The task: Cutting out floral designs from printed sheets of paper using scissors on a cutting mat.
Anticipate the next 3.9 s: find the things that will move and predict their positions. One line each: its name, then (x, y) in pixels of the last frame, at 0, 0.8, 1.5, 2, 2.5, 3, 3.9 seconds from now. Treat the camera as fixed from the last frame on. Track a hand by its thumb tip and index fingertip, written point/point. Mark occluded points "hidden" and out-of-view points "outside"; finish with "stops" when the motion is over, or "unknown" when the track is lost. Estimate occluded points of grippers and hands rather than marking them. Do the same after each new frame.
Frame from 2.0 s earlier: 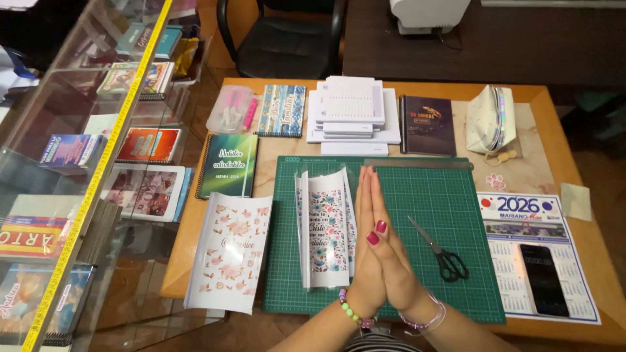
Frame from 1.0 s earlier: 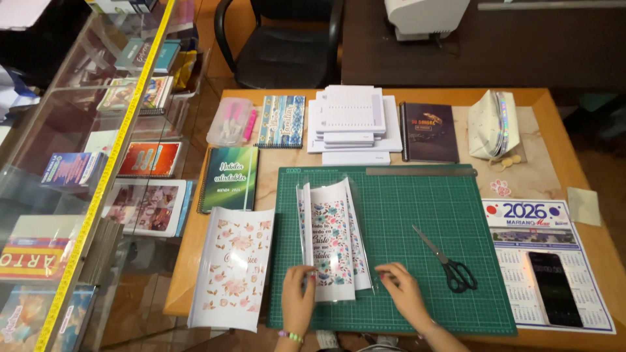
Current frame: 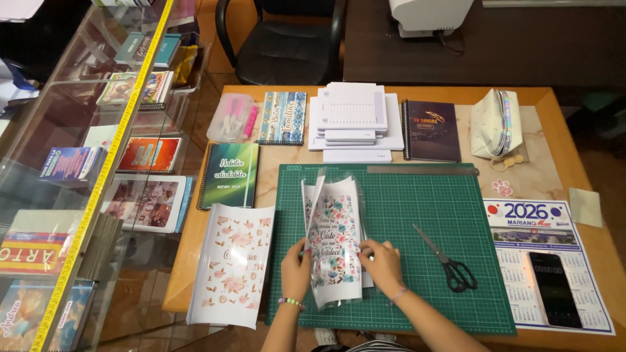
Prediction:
laminated floral sheet with black lettering: (333, 238) (354, 235) (372, 226) (377, 220) (367, 210) (360, 221) (337, 211)
left hand: (306, 251)/(307, 238) (338, 262)/(335, 256) (328, 256)/(317, 263) (311, 255)/(291, 234) (355, 263)/(353, 248) (333, 255)/(326, 246) (333, 258)/(313, 236)
right hand: (360, 254)/(358, 248) (404, 244)/(398, 233) (421, 238)/(416, 230) (425, 238)/(422, 226) (385, 254)/(395, 229) (418, 256)/(413, 246) (443, 278)/(448, 270)

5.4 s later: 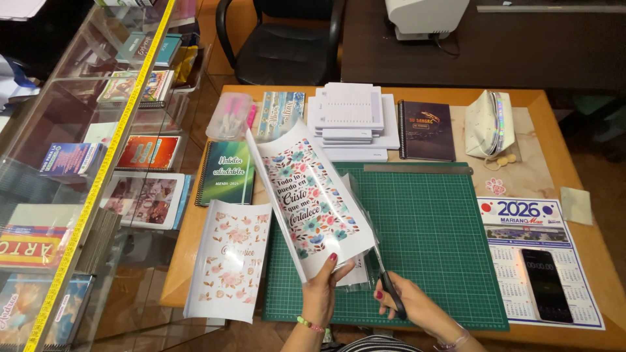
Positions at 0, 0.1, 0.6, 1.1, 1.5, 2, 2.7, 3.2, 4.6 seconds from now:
laminated floral sheet with black lettering: (307, 198) (306, 196) (317, 191) (389, 224) (384, 227) (362, 261) (329, 245) (301, 227) (305, 238)
black-handled scissors: (383, 274) (382, 272) (418, 246) (459, 184) (453, 212) (436, 234) (414, 254) (422, 272) (402, 261)
left hand: (336, 257)/(316, 241) (338, 255)/(319, 241) (321, 250)/(321, 243) (356, 302)/(351, 253) (304, 253)/(277, 242) (354, 241)/(344, 210) (321, 204)/(323, 202) (319, 198)/(330, 182) (332, 208)/(338, 201)
right hand: (372, 293)/(376, 294) (371, 292)/(377, 294) (398, 269)/(397, 265) (424, 203)/(430, 191) (421, 228)/(431, 221) (404, 251)/(408, 233) (401, 275)/(410, 269) (412, 294)/(427, 294) (393, 274)/(398, 276)

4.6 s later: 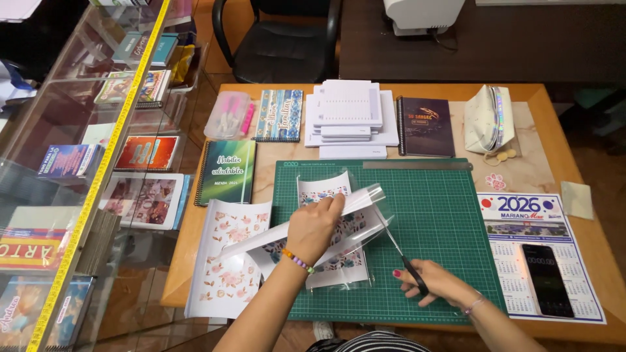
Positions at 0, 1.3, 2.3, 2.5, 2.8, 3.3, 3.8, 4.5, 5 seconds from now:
laminated floral sheet with black lettering: (305, 237) (346, 223) (299, 239) (299, 241) (296, 241) (298, 238) (302, 240) (304, 242) (304, 225)
black-handled scissors: (404, 258) (425, 222) (396, 277) (397, 267) (396, 268) (401, 271) (404, 273) (406, 273) (401, 261)
left hand: (332, 207)/(338, 199) (341, 229)/(338, 233) (337, 233)/(356, 251) (340, 238)/(347, 242) (339, 243)/(342, 243) (343, 247)/(347, 245) (345, 248)/(352, 247) (346, 249)/(349, 247) (345, 239)/(356, 244)
right hand: (395, 272)/(400, 273) (401, 247)/(402, 231) (387, 295)/(389, 297) (388, 286)/(390, 290) (386, 287)/(390, 289) (391, 289)/(396, 294) (393, 292)/(401, 292) (395, 295)/(404, 297) (390, 281)/(401, 288)

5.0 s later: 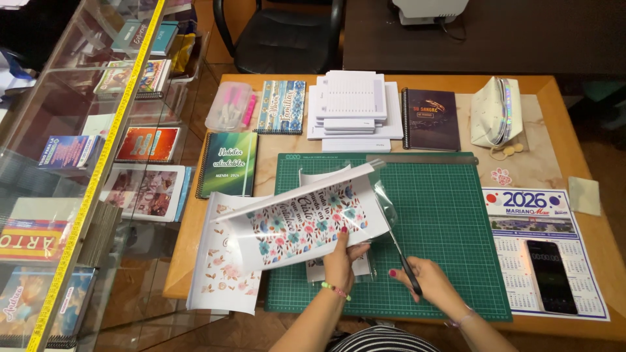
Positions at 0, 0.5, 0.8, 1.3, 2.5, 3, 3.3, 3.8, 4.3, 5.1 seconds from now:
laminated floral sheet with black lettering: (305, 217) (311, 206) (314, 210) (324, 220) (332, 222) (335, 224) (335, 224) (340, 229) (342, 231) (344, 233)
black-handled scissors: (402, 254) (400, 251) (402, 257) (404, 260) (407, 261) (409, 263) (408, 268) (411, 270) (413, 265) (414, 252)
left hand: (346, 232)/(357, 237) (348, 223)/(353, 225) (351, 230)/(355, 234) (359, 241)/(358, 240) (365, 247)/(362, 246) (367, 251)/(360, 247) (368, 253)/(357, 246) (371, 259)/(365, 255) (374, 263)/(366, 257) (375, 265)/(367, 260)
right hand: (390, 274)/(402, 281) (388, 266)/(396, 274) (390, 274)/(402, 283) (389, 269)/(391, 271) (392, 262)/(395, 269) (390, 262)/(399, 272) (391, 263)/(395, 269) (402, 268)/(400, 271) (403, 263)/(399, 265) (409, 262)/(401, 262)

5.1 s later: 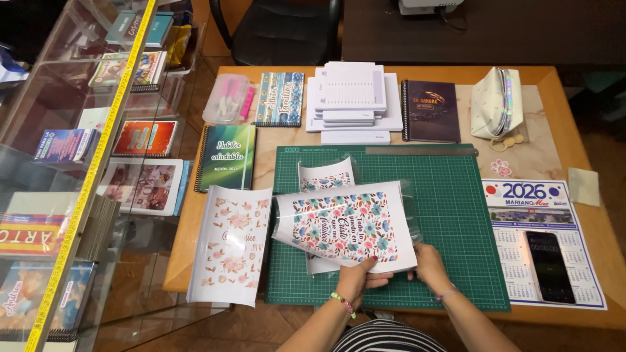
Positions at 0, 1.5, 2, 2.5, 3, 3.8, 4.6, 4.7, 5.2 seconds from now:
laminated floral sheet with black lettering: (344, 227) (348, 233) (347, 232) (330, 213) (323, 201) (352, 216) (359, 198) (354, 200) (330, 181)
black-handled scissors: (415, 244) (412, 237) (411, 237) (409, 237) (424, 239) (416, 221) (422, 216) (419, 218) (430, 219)
left hand: (376, 258)/(368, 253) (377, 266)/(363, 259) (374, 266)/(362, 256) (352, 252)/(340, 240) (329, 240)/(327, 247) (344, 250)/(336, 263) (365, 251)/(362, 243) (362, 244)/(367, 245) (341, 237)/(350, 247)
right hand: (410, 255)/(401, 255) (408, 246)/(407, 254) (410, 248)/(412, 257) (399, 251)/(413, 261) (411, 251)/(423, 254) (394, 243)/(407, 230) (397, 231)/(404, 226) (393, 233)/(400, 227) (411, 235)/(416, 232)

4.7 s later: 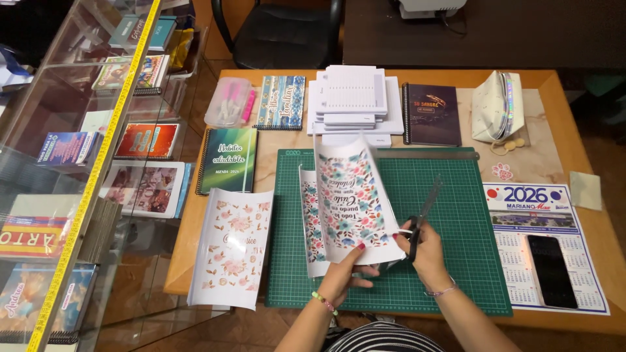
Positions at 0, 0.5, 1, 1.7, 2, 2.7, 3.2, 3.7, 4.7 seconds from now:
laminated floral sheet with black lettering: (357, 202) (332, 183) (306, 171) (299, 171) (315, 170) (323, 175) (328, 181) (325, 185) (329, 187)
black-handled scissors: (422, 221) (432, 222) (402, 267) (397, 271) (390, 259) (393, 249) (394, 247) (395, 252) (401, 252)
left hand: (364, 246)/(369, 248) (343, 239)/(353, 249) (328, 226)/(330, 225) (330, 219)/(343, 234) (338, 222)/(340, 223) (343, 233)/(346, 231) (352, 229)/(362, 237) (353, 232)/(361, 239) (356, 235)/(368, 244)
right hand: (395, 236)/(403, 230) (413, 238)/(418, 235) (405, 290)/(408, 292) (403, 298)/(408, 300) (389, 282)/(396, 284) (386, 267)/(395, 271) (391, 267)/(395, 274) (388, 270)/(398, 274) (392, 273)/(407, 276)

